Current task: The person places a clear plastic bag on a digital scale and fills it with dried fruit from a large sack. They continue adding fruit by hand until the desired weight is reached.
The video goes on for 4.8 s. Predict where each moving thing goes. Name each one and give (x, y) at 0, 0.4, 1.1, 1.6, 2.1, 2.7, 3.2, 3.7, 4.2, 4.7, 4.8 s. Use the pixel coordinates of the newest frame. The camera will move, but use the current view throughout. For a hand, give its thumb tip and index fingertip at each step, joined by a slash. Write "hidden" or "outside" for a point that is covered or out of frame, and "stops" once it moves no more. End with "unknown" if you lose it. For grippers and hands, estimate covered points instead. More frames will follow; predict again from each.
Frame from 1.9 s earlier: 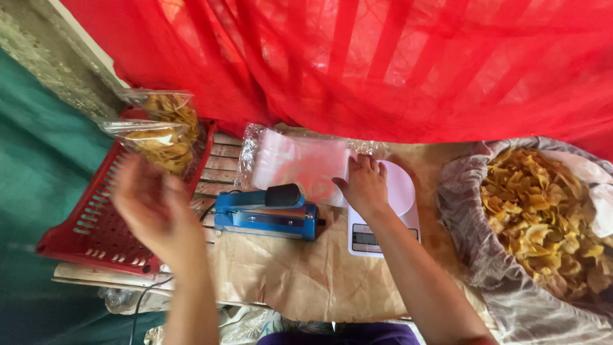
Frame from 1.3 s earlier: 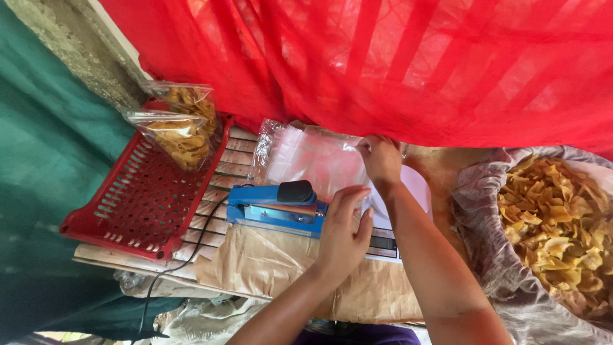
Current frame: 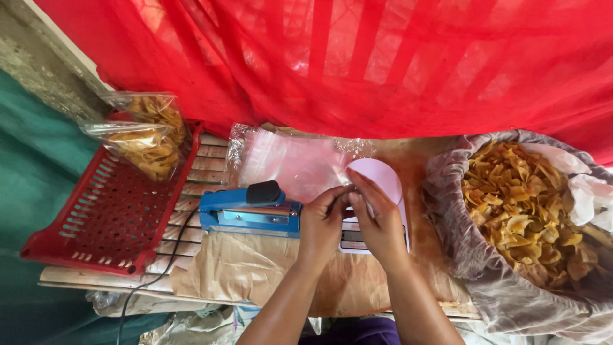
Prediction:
clear plastic zip bag: (330, 178) (322, 179) (315, 184) (321, 183) (325, 159) (338, 159) (383, 157) (371, 196) (361, 200) (344, 210) (344, 210)
left hand: (345, 194)/(351, 186) (342, 195)/(349, 198) (353, 195)/(350, 201) (355, 187)/(352, 185) (338, 175)/(335, 182) (370, 179)/(363, 180) (352, 179)/(318, 150) (353, 197)/(352, 197) (368, 208)/(353, 216) (374, 226)/(353, 234) (370, 222)/(354, 233)
right hand: (351, 195)/(350, 171) (348, 214)/(344, 183) (356, 215)/(348, 194) (364, 186)/(360, 181) (361, 165)/(369, 158) (377, 201)/(375, 170) (412, 184)/(433, 165) (408, 212)/(398, 197) (353, 239)/(362, 209) (351, 261)/(354, 229) (351, 260)/(354, 229)

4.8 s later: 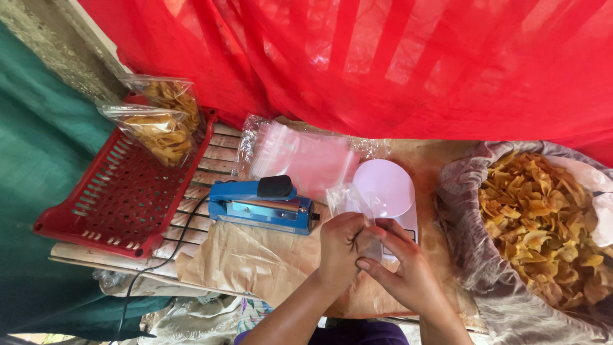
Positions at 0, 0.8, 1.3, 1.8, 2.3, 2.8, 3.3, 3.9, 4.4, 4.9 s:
clear plastic zip bag: (356, 213) (394, 194) (381, 186) (402, 181) (407, 188) (378, 210) (401, 213) (403, 210) (418, 210) (397, 189)
left hand: (383, 227)/(365, 237) (380, 214)/(375, 204) (359, 184)/(360, 183) (351, 181)/(355, 182) (350, 173)/(351, 183) (419, 258)/(442, 193) (416, 254)/(430, 184) (409, 252)/(423, 182) (433, 252)/(439, 183) (408, 222)/(389, 153)
right hand: (360, 264)/(365, 233) (408, 213)/(406, 201) (399, 214)/(402, 197) (449, 197)/(451, 188) (463, 201)/(451, 178) (416, 222)/(410, 201) (482, 215)/(467, 200) outside (471, 224)/(468, 201) (573, 258)/(585, 251)

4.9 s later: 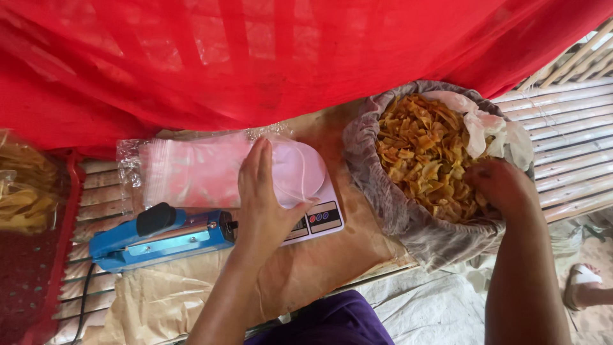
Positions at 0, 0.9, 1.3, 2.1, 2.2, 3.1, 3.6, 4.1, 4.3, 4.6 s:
clear plastic zip bag: (290, 175) (324, 186) (293, 176) (336, 188) (338, 187) (302, 177) (300, 180) (305, 183) (297, 182) (306, 183)
yellow dried fruit chip: hidden hidden hidden (403, 156) (375, 173) hidden hidden hidden hidden hidden
left hand: (314, 203)/(266, 143) (348, 216)/(324, 155) (320, 202)/(279, 143) (367, 220)/(352, 151) (371, 216)/(351, 147) (336, 198)/(294, 139) (332, 204)/(295, 142) (335, 208)/(310, 147) (328, 206)/(302, 146) (336, 210)/(313, 149)
right hand: (463, 178)/(471, 168) (359, 174)/(355, 149) (417, 202)/(407, 178) (408, 153)/(402, 141) (381, 171)/(373, 156) (451, 165)/(446, 151) (415, 185)/(406, 164) (437, 166)/(433, 157) (443, 175)/(443, 156) (450, 161)/(447, 143)

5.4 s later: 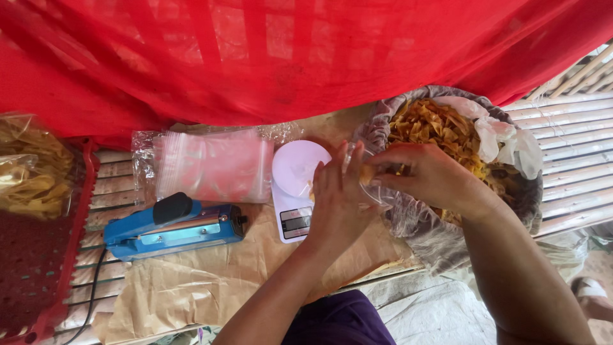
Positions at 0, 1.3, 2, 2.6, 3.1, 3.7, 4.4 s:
clear plastic zip bag: (349, 182) (327, 179) (332, 177) (331, 179) (333, 185) (339, 188) (322, 178)
yellow dried fruit chip: hidden hidden hidden hidden (438, 162) (366, 175) hidden
left hand: (381, 209)/(355, 144) (357, 206)/(336, 146) (361, 202)/(330, 140) (360, 207)/(335, 144) (363, 213)/(339, 151) (368, 213)/(344, 151) (352, 204)/(319, 143)
right hand: (378, 183)/(367, 164) (429, 155)/(427, 151) (424, 163)/(423, 153) (424, 194)/(432, 177) (452, 166)/(455, 162) (375, 170)/(371, 161) (424, 140)/(416, 126)

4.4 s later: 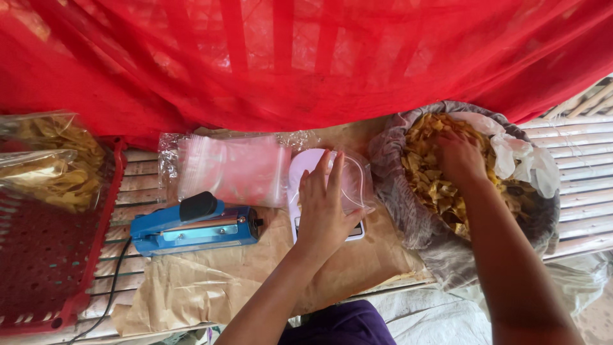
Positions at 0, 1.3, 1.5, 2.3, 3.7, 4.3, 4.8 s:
clear plastic zip bag: (339, 186) (351, 186) (353, 186) (353, 189) (338, 194) (348, 189) (345, 191)
oval yellow dried fruit chip: hidden (460, 173) (457, 173) (441, 159) (380, 184) hidden hidden
left hand: (367, 213)/(339, 152) (380, 212)/(354, 150) (379, 214)/(357, 151) (380, 217)/(360, 157) (372, 222)/(359, 164) (374, 221)/(359, 160) (372, 222)/(353, 162)
right hand: (438, 154)/(431, 140) (470, 169)/(462, 158) (471, 161)/(465, 147) (457, 158)/(459, 153) (396, 214)/(378, 190) (461, 176)/(457, 160) (439, 169)/(441, 160)

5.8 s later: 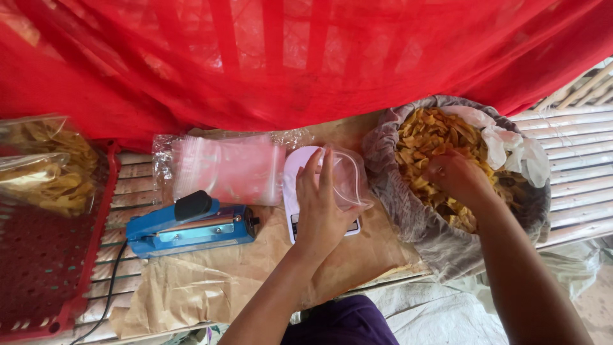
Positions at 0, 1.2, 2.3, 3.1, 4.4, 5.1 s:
clear plastic zip bag: (335, 182) (338, 181) (316, 170) (321, 173) (336, 178) (336, 175)
left hand: (370, 208)/(329, 150) (369, 209)/(339, 151) (353, 188)/(294, 134) (351, 194)/(303, 141) (366, 203)/(327, 144) (363, 200)/(331, 143)
right hand: (426, 179)/(428, 171) (440, 151)/(439, 142) (405, 176)/(399, 161) (424, 176)/(420, 160) (411, 148)/(410, 128) (413, 127)/(421, 117)

